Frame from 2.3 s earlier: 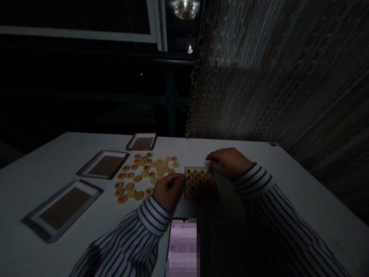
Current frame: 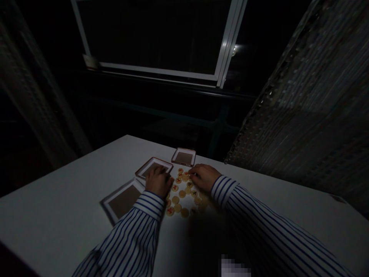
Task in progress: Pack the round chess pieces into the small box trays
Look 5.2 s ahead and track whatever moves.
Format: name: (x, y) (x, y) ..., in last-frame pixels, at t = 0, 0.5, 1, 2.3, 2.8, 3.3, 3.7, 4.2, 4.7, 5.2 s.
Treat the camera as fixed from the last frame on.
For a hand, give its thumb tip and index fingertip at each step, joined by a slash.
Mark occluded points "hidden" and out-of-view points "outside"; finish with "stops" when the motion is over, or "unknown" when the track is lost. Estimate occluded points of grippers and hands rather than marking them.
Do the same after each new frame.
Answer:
round wooden chess piece with red character: hidden hidden hidden (178, 171) (187, 175) (204, 185) (221, 190) (236, 195) (237, 206) (239, 207)
left hand: (172, 178)/(170, 177) (173, 178)/(172, 178) (173, 178)/(171, 179) (180, 174)/(178, 168) (190, 179)/(187, 173) (207, 189)/(204, 181) (223, 194)/(221, 187) (237, 200)/(235, 189) (238, 210)/(235, 200) (235, 208)/(234, 203)
right hand: (192, 176)/(188, 174) (187, 178)/(183, 176) (188, 179)/(184, 177) (197, 178)/(192, 176) (210, 181)/(204, 178) (229, 190)/(221, 185) (244, 195)/(235, 188) (248, 198)/(241, 195) (242, 206)/(238, 204) (242, 208)/(238, 204)

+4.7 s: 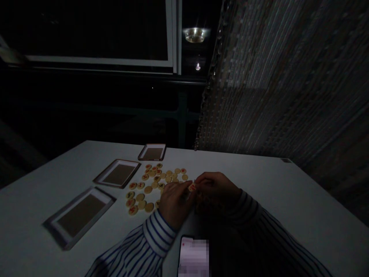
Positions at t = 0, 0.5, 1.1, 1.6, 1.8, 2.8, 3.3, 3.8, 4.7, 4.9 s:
round wooden chess piece with red character: (192, 188) (194, 188) (195, 191) (193, 188) (193, 188) (193, 187) (197, 183) (205, 181) (206, 189) hidden
left hand: (194, 191)/(193, 182) (192, 190)/(192, 185) (194, 191)/(194, 190) (191, 188)/(190, 188) (193, 188)/(191, 189) (192, 188)/(191, 188) (191, 189)/(191, 188) (193, 195)/(194, 192) stops
right hand: (196, 187)/(195, 185) (197, 188)/(195, 186) (196, 190)/(193, 189) (198, 188)/(195, 186) (197, 188)/(194, 184) (193, 193)/(190, 183) (199, 188)/(196, 180) (206, 186)/(203, 178) (208, 192)/(205, 188) (208, 192)/(206, 189)

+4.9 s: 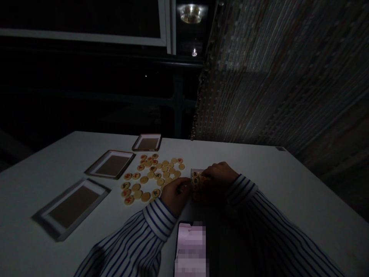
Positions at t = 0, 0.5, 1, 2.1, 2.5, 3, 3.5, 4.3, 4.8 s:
left hand: (190, 185)/(192, 182) (191, 186)/(192, 182) (191, 186)/(192, 183) (190, 185)/(191, 182) (185, 179)/(185, 176) (172, 169)/(171, 166) (163, 165)/(162, 162) (122, 167)/(122, 165) (109, 161)/(110, 159)
right hand: (205, 181)/(203, 177) (206, 181)/(204, 181) (205, 181)/(204, 180) (211, 174)/(206, 169) (214, 168)/(209, 163) (214, 167)/(208, 163) (213, 166)/(207, 163) (210, 168)/(203, 165) (203, 172)/(197, 170)

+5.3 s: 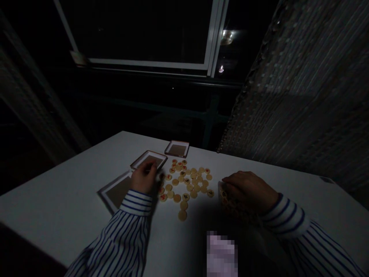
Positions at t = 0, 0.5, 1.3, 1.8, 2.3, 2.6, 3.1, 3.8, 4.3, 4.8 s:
round wooden chess piece with red character: (179, 164) (179, 164) (179, 164) (179, 163) (179, 162) (179, 162) (180, 161) (187, 156) (195, 156) (207, 163)
left hand: (156, 164)/(155, 162) (160, 170)/(160, 167) (167, 166)/(169, 162) (168, 167)/(172, 162) (165, 167)/(169, 161) (164, 166)/(168, 159) (159, 163)/(163, 156) (159, 159)/(160, 155) (163, 161)/(164, 158) (190, 167)/(191, 163)
right hand: (229, 185)/(222, 182) (216, 182)/(211, 180) (195, 167)/(194, 165) (182, 164)/(181, 163) (180, 165)/(180, 163) (179, 166)/(179, 163) (179, 163)/(181, 162) (187, 159)/(186, 155) (196, 160)/(194, 155) (208, 167)/(207, 160)

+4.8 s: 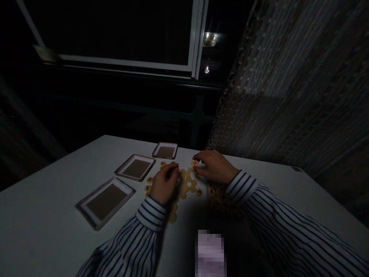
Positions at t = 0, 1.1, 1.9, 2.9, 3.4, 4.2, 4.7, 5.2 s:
round wooden chess piece with red character: (195, 163) (208, 173) (207, 179) (209, 180) (213, 179) (215, 184) (214, 187) (213, 188)
left hand: (178, 169)/(179, 165) (205, 173)/(207, 174) (207, 179)/(206, 177) (206, 181)/(205, 179) (205, 188)/(207, 185) (202, 189)/(204, 186) stops
right hand: (196, 167)/(194, 160) (207, 177)/(207, 172) (208, 179)/(206, 177) (209, 183)/(206, 178) (214, 182)/(211, 177) (216, 188)/(213, 184) (215, 190)/(214, 187) (215, 190)/(215, 189)

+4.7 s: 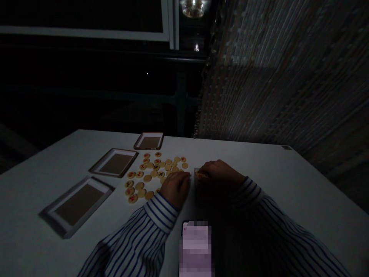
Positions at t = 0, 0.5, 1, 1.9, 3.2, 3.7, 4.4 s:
left hand: (187, 178)/(190, 175) (187, 179)/(190, 175) (187, 179)/(190, 176) (187, 179)/(190, 176) (173, 168)/(172, 165) (157, 150)/(157, 148) (160, 155)/(164, 149)
right hand: (202, 178)/(201, 175) (202, 178)/(202, 177) (202, 178)/(202, 178) (202, 179)/(204, 180) (213, 164)/(208, 163) (212, 165)/(207, 163) (189, 158)/(186, 156)

